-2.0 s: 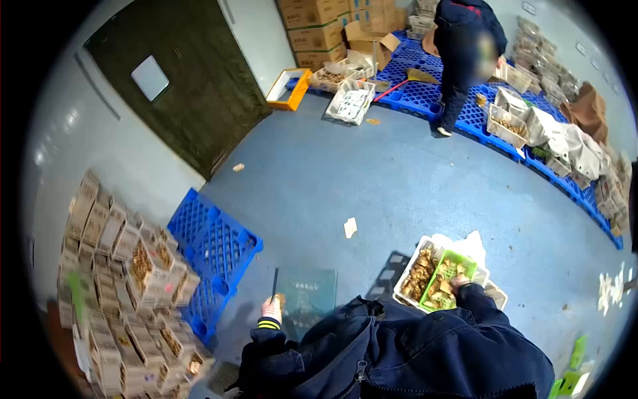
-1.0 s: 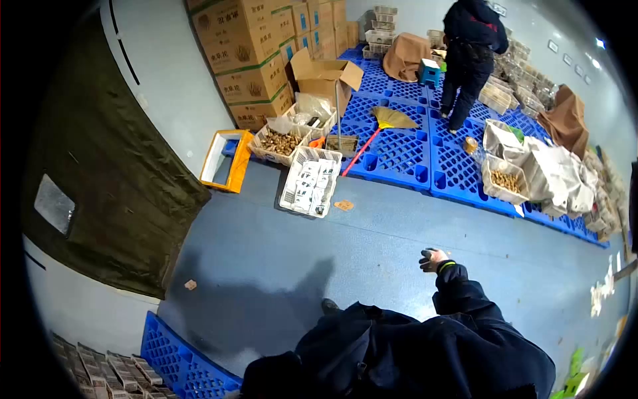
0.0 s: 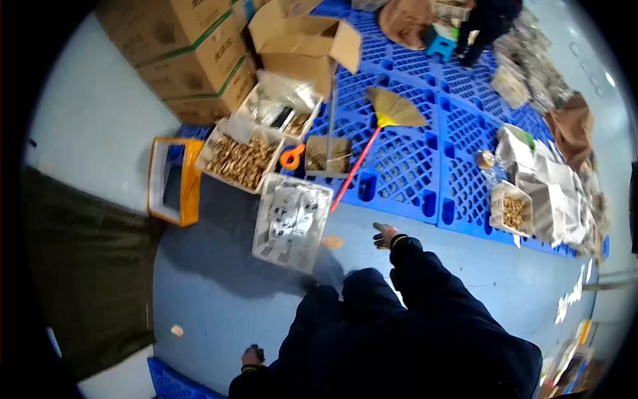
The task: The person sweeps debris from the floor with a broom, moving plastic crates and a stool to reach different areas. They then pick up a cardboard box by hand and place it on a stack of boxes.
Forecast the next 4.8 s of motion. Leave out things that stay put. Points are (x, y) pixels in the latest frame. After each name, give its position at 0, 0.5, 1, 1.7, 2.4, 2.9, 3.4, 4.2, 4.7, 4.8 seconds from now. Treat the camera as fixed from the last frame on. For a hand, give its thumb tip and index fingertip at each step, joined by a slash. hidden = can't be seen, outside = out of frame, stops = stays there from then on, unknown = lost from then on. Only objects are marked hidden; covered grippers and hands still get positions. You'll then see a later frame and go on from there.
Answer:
straw broom with red handle: (379, 129) (379, 129) (375, 134) (389, 239) (385, 307) (456, 359) (312, 340) (148, 325) outside outside
brown cardboard scrap: (332, 241) (332, 241) (332, 241) (332, 241) (402, 315) (449, 361) hidden hidden hidden hidden
left hand: (263, 352)/(263, 349) (306, 384)/(311, 387) (339, 390)/(343, 393) (259, 337)/(261, 340) (287, 374)/(287, 373) (297, 394)/(299, 393) outside outside outside outside
right hand: (374, 227)/(374, 230) (342, 194)/(350, 197) (353, 183)/(356, 186) (444, 315)/(448, 315) (434, 348)/(436, 351) (486, 393)/(489, 392) (358, 383)/(364, 376) (132, 326)/(133, 322) outside/(179, 394) outside

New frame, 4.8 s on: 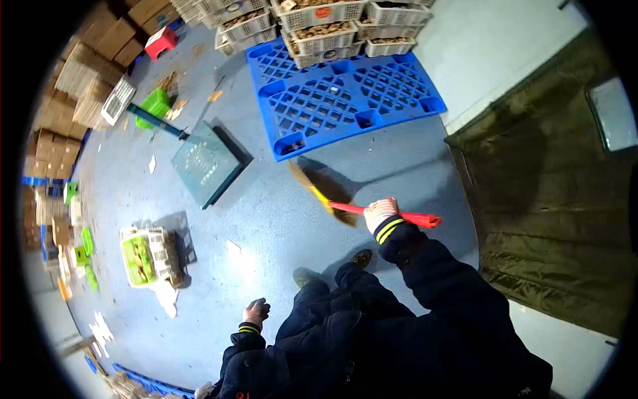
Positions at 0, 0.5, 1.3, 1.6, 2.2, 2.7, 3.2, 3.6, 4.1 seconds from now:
straw broom with red handle: (334, 204) (310, 201) (194, 271) (150, 281) (157, 284) (119, 186) (111, 174) (127, 180) (102, 155)
pale paper scrap: hidden hidden (200, 266) (147, 287) (139, 268) (114, 224) (98, 183) (112, 170) (83, 153)
white paper scrap: (233, 247) (233, 247) (233, 247) (233, 247) (207, 272) (150, 207) (131, 189) stops
left hand: (263, 301)/(265, 300) (237, 313)/(241, 313) (228, 356)/(233, 355) (225, 365)/(229, 364) (194, 336)/(199, 336) (154, 302)/(159, 301) (129, 278)/(134, 278) (114, 262)/(118, 262) (91, 199)/(95, 200)
right hand: (375, 212)/(381, 215) (413, 240)/(414, 226) (207, 245)/(211, 236) (153, 257)/(156, 249) (148, 236)/(152, 233) (117, 149)/(119, 146) (121, 157)/(126, 153) (135, 163)/(140, 159) (113, 151)/(118, 150)

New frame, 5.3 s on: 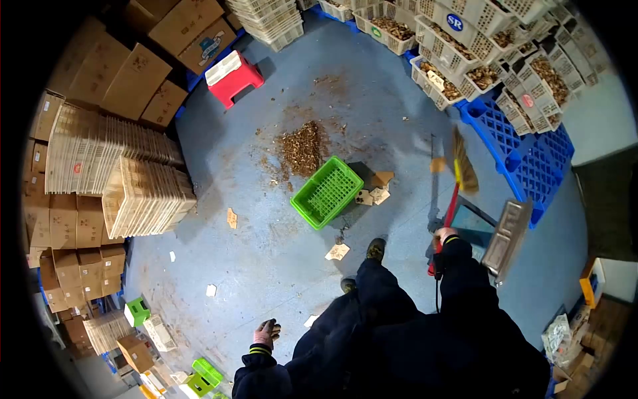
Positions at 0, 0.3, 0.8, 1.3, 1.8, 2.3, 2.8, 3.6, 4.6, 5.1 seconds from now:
straw broom with red handle: (457, 191) (397, 180) (412, 104) (286, 122) (341, 37) (284, 44) (313, 4) (210, 45) (162, 110) (149, 141)
pile of brown debris: (300, 149) (300, 149) (300, 149) (276, 135) (267, 106) (273, 77) (298, 154) stops
left hand: (272, 320)/(275, 320) (271, 299)/(274, 300) (236, 249)/(241, 252) (232, 248)/(238, 251) (243, 211)/(248, 213) (272, 142)/(278, 149) (287, 151)/(292, 154) (261, 117)/(266, 119) (236, 110)/(242, 110) (239, 98)/(245, 98)
right hand: (433, 240)/(432, 240) (397, 249)/(400, 245) (405, 156)/(410, 151) (313, 175)/(317, 174) (352, 64)/(355, 64) (337, 36)/(340, 37) (328, 12)/(330, 14) (244, 20)/(240, 28) (174, 104)/(177, 104) (155, 95)/(158, 98)

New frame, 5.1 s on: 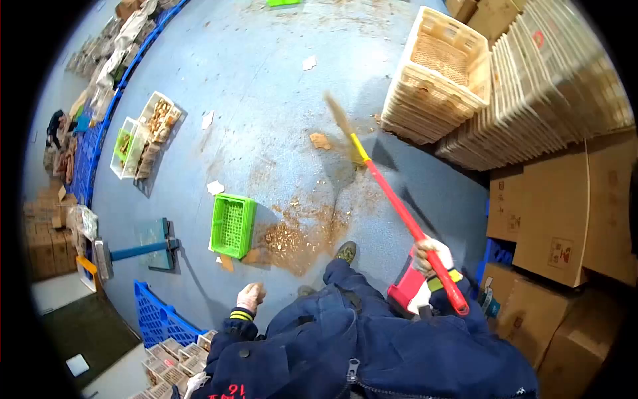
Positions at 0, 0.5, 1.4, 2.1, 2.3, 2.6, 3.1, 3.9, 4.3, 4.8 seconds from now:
straw broom with red handle: (371, 166) (353, 246) (319, 225) (348, 230) (342, 224) (293, 206) (200, 259) (156, 224) (177, 182) (209, 245)
empty green plastic basket: (231, 225) (231, 225) (231, 225) (239, 225) (238, 225) (219, 257) (197, 300) (207, 308) stops
pile of brown debris: (296, 237) (296, 237) (296, 237) (296, 237) (296, 237) (296, 237) (296, 237) (296, 237) (296, 237) (214, 236)
left hand: (258, 284)/(262, 285) (237, 317)/(243, 316) (210, 279)/(211, 281) (236, 252)/(237, 252) (232, 255)/(233, 251) (217, 283)/(218, 280) (206, 288)/(216, 288) (217, 226)/(225, 226) (238, 180)/(242, 180) (262, 225)/(269, 226)
right hand: (422, 244)/(417, 239) (372, 272)/(374, 277) (355, 311)/(358, 293) (359, 321)/(377, 306) (353, 315)/(360, 309) (322, 300)/(325, 297) (241, 284)/(246, 281) (178, 226)/(175, 220) (233, 141)/(227, 136) (253, 215)/(251, 214)

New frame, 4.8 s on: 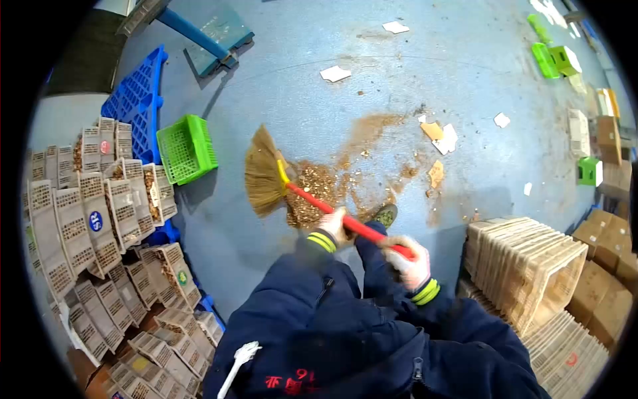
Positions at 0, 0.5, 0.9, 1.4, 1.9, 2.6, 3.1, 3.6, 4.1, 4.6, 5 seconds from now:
straw broom with red handle: (293, 188) (338, 212) (281, 294) (525, 222) (441, 309) (558, 216) (470, 122) outside outside outside hidden
pile of brown debris: (314, 192) (335, 229) (358, 244) (524, 218) (449, 110) stops
white paper scrap: (335, 74) (335, 74) (335, 74) (335, 74) (335, 74) (335, 74) (335, 74) (335, 74) (406, 25) outside outside
left hand: (345, 204)/(348, 211) (419, 247)/(418, 248) (322, 260)/(327, 265) (496, 221)/(497, 224) (426, 281)/(427, 285) (547, 238)/(544, 240) (424, 152)/(425, 160) (489, 59)/(489, 72) (468, 38)/(469, 45) outside outside
right hand: (388, 254)/(386, 246) (460, 375)/(464, 372) (377, 315)/(375, 309) (530, 310)/(534, 305) (499, 322)/(499, 318) (580, 319)/(584, 313) (519, 180)/(515, 173) (593, 108)/(590, 90) (526, 19)/(525, 16) outside unknown

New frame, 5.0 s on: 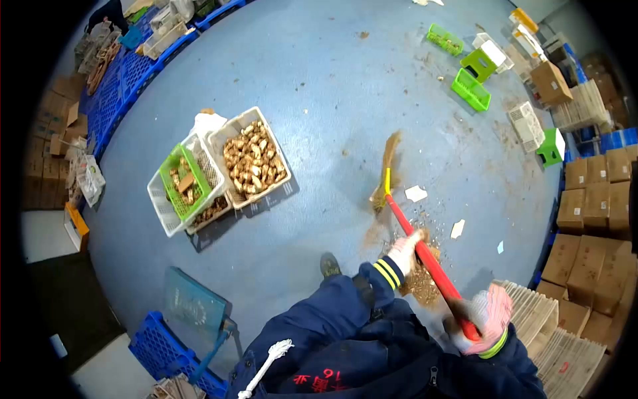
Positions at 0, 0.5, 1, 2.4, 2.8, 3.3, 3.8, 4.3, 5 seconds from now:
straw broom with red handle: (390, 199) (304, 36) (185, 43) (376, 22) (242, 20) (267, 14) (380, 11) outside (161, 49)
large white paper sheet: (206, 125) (206, 125) (206, 125) (366, 54) (261, 58) (217, 80) stops
left hand: (422, 231)/(423, 237) (382, 110)/(376, 114) (278, 43)/(275, 49) (226, 92)/(227, 95) (214, 56)/(212, 61) (197, 36)/(197, 42) outside/(232, 4) outside/(239, 2) (156, 63)/(159, 69)
right hand: (448, 321)/(453, 305) (439, 177)/(432, 140) (289, 32)/(298, 34) (446, 20)/(458, 25) (320, 1)/(329, 5) outside/(330, 1) (411, 6)/(423, 12) outside (200, 19)/(207, 17)

